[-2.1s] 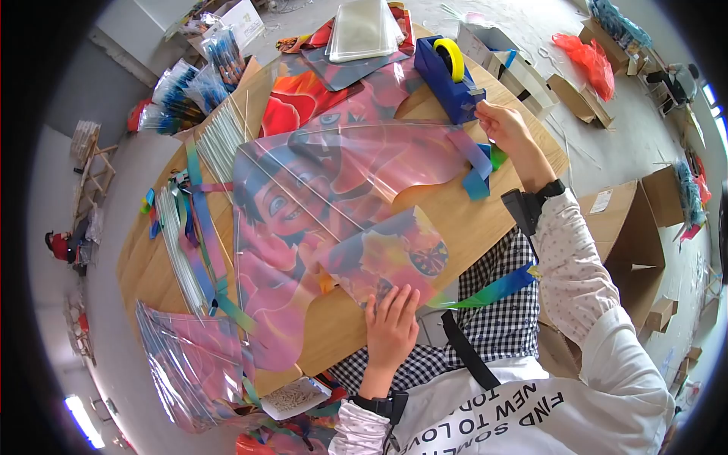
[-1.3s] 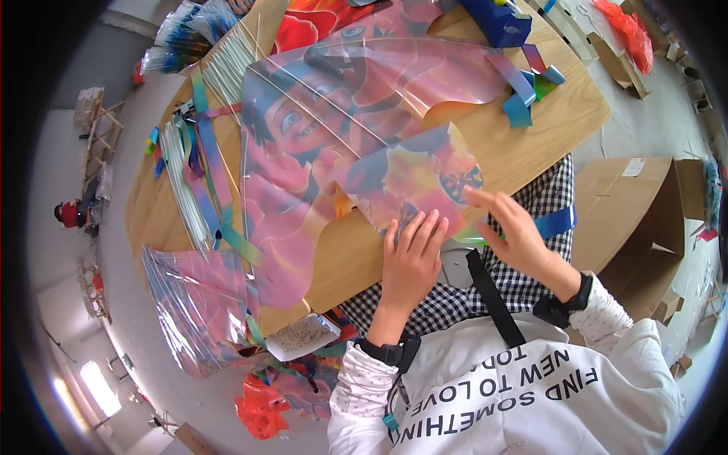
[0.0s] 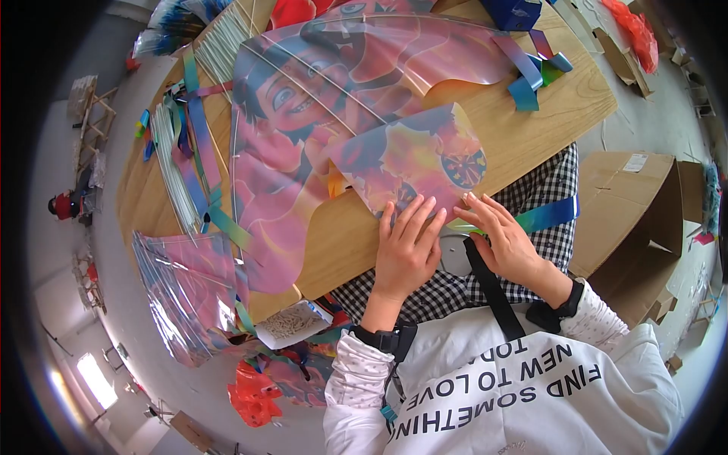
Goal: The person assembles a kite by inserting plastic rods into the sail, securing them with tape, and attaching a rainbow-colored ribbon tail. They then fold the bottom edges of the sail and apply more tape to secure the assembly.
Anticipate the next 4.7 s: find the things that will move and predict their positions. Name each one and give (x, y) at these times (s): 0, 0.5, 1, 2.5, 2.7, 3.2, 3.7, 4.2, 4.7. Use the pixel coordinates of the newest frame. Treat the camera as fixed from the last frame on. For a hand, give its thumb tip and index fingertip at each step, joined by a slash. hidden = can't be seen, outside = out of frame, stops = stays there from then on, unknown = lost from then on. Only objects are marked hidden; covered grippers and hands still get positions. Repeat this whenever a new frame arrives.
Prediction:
right hand: (476, 236)/(467, 198) (477, 236)/(465, 197) (476, 236)/(462, 200) (468, 195)/(455, 175) (468, 195)/(436, 164) (440, 210)/(399, 202) (432, 188)/(406, 170) (461, 200)/(469, 194) (455, 197)/(462, 193)

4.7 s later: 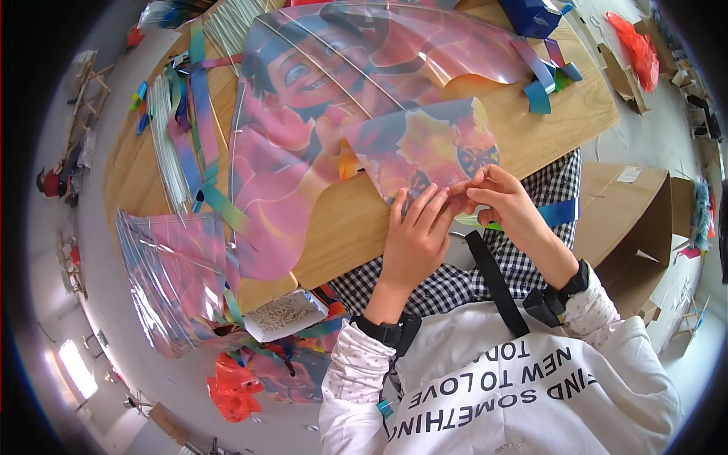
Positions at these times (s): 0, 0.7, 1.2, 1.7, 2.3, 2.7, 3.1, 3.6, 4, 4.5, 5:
pink cartoon-printed kite sail: (339, 106) (338, 106) (338, 105) (338, 107) (340, 108) (338, 111) (335, 111) (344, 108) (365, 96) (352, 104) (352, 104)
curled rainbow ribbon: (545, 77) (545, 77) (545, 77) (545, 77) (545, 77) (545, 77) (545, 77) (545, 77) (545, 77) (551, 73) (476, 211)
left hand: (444, 230)/(453, 200) (444, 229)/(454, 201) (450, 226)/(454, 206) (446, 225)/(454, 206) (452, 230)/(456, 201) (453, 218)/(458, 175) (463, 230)/(458, 176) (466, 227)/(473, 186) (472, 268)/(466, 254) (441, 270)/(441, 247) (428, 192)/(487, 185)
right hand: (471, 187)/(477, 185) (473, 177)/(477, 178) (482, 169)/(471, 178) (500, 183)/(489, 190) (488, 212)/(479, 196) (485, 223)/(474, 205) (501, 217)/(493, 204) (493, 215)/(484, 201) (496, 205)/(485, 185) (525, 111)/(525, 83) (481, 290)/(480, 264)

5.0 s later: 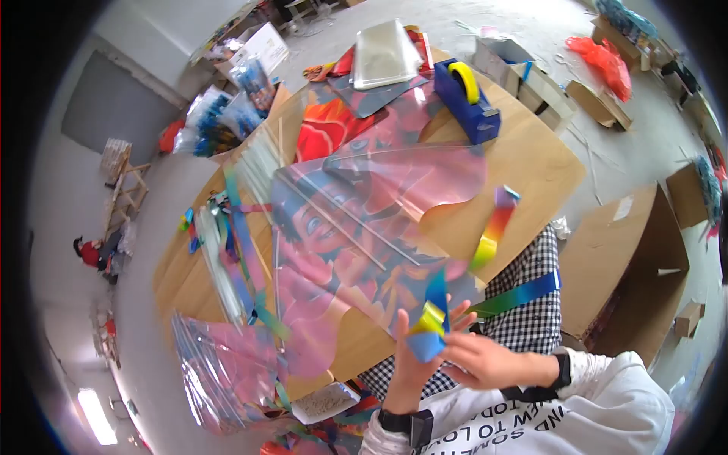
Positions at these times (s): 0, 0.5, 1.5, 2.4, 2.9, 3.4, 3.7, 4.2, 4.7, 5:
curled rainbow ribbon: (433, 318) (348, 303) (234, 271) stops
red-tipped rainbow ribbon: hidden hidden (214, 219) (185, 283) (407, 421) (396, 421) (394, 405) (436, 357) (425, 346) (441, 323)
left hand: (404, 310)/(449, 296) (322, 274)/(338, 263) (232, 234)/(224, 225) (186, 291)/(186, 283) (401, 438)/(397, 430) (388, 423)/(371, 402) (383, 408)/(369, 388) (370, 359)/(332, 344) (383, 347)/(342, 331) (394, 337)/(354, 319)
right hand: (449, 369)/(439, 352) (441, 349)/(417, 318) (533, 287)/(525, 275) (527, 288)/(521, 274) (400, 438)/(400, 423) (412, 435)/(395, 410) (407, 411)/(410, 407) (444, 348)/(446, 350) (427, 347)/(428, 340) (456, 316)/(457, 311)

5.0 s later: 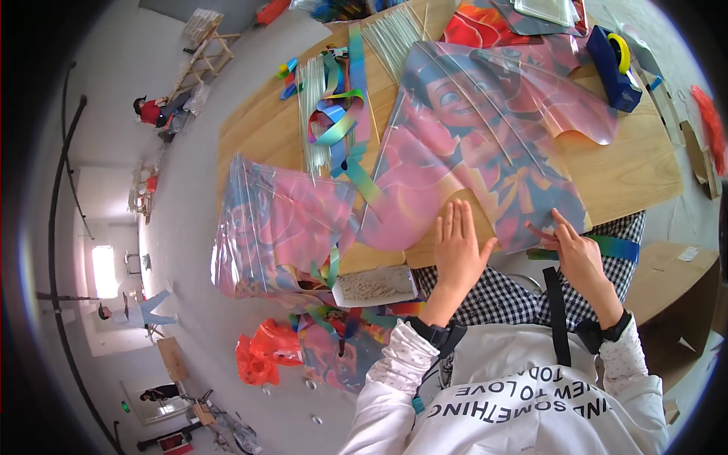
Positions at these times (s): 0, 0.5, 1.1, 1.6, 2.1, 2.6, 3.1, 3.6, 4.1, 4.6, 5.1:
pink cartoon-printed kite sail: (483, 141) (512, 145) (508, 145) (508, 145) (508, 145) (502, 143) (504, 137) (504, 131) stops
red-tipped rainbow ribbon: (543, 245) (588, 226) (504, 258) (496, 269) (518, 232) (490, 229) (487, 231) (480, 234) (487, 240) (495, 249) (547, 259)
left hand: (493, 238)/(463, 202) (556, 212)/(541, 179) (480, 264)/(491, 260) (497, 266)/(492, 271) (447, 260)/(438, 235) (450, 256)/(454, 250) (455, 241)/(460, 238) (462, 249)/(462, 239) (465, 253)/(470, 239) stops
right hand: (558, 243)/(563, 238) (587, 229)/(586, 217) (510, 272)/(507, 274) (501, 283)/(509, 286) (520, 234)/(519, 245) (492, 235)/(500, 245) (490, 238)/(496, 248) (483, 238)/(492, 240) (487, 245)/(498, 241) (499, 250)/(501, 250) (666, 234)/(660, 222)

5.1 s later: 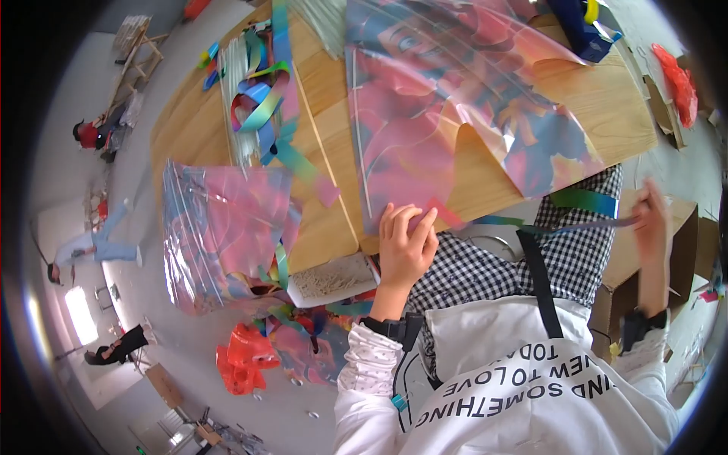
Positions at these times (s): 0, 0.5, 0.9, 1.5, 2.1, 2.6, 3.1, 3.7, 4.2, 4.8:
red-tipped rainbow ribbon: (523, 225) (687, 108) (601, 98) (594, 106) stops

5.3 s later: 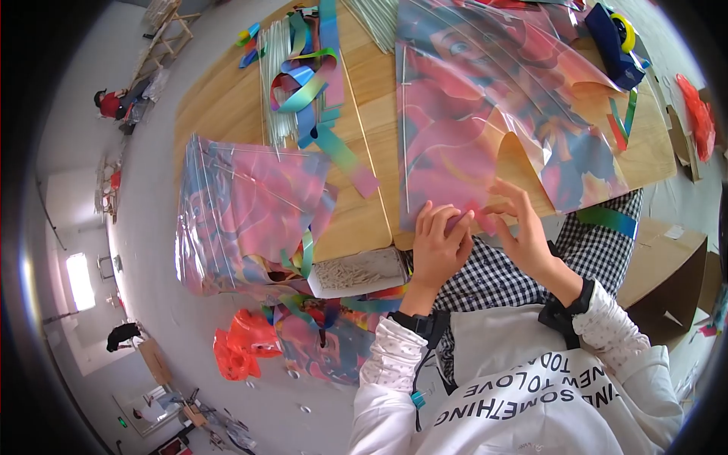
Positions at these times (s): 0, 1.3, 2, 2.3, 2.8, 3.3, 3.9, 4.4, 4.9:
right hand: (495, 220)/(495, 185) (492, 232)/(479, 199) (492, 235)/(480, 202) (492, 213)/(490, 190) (475, 209)/(477, 208) (476, 200)/(476, 201) (477, 196)/(477, 197) (481, 188)/(472, 198) (486, 182)/(488, 189)

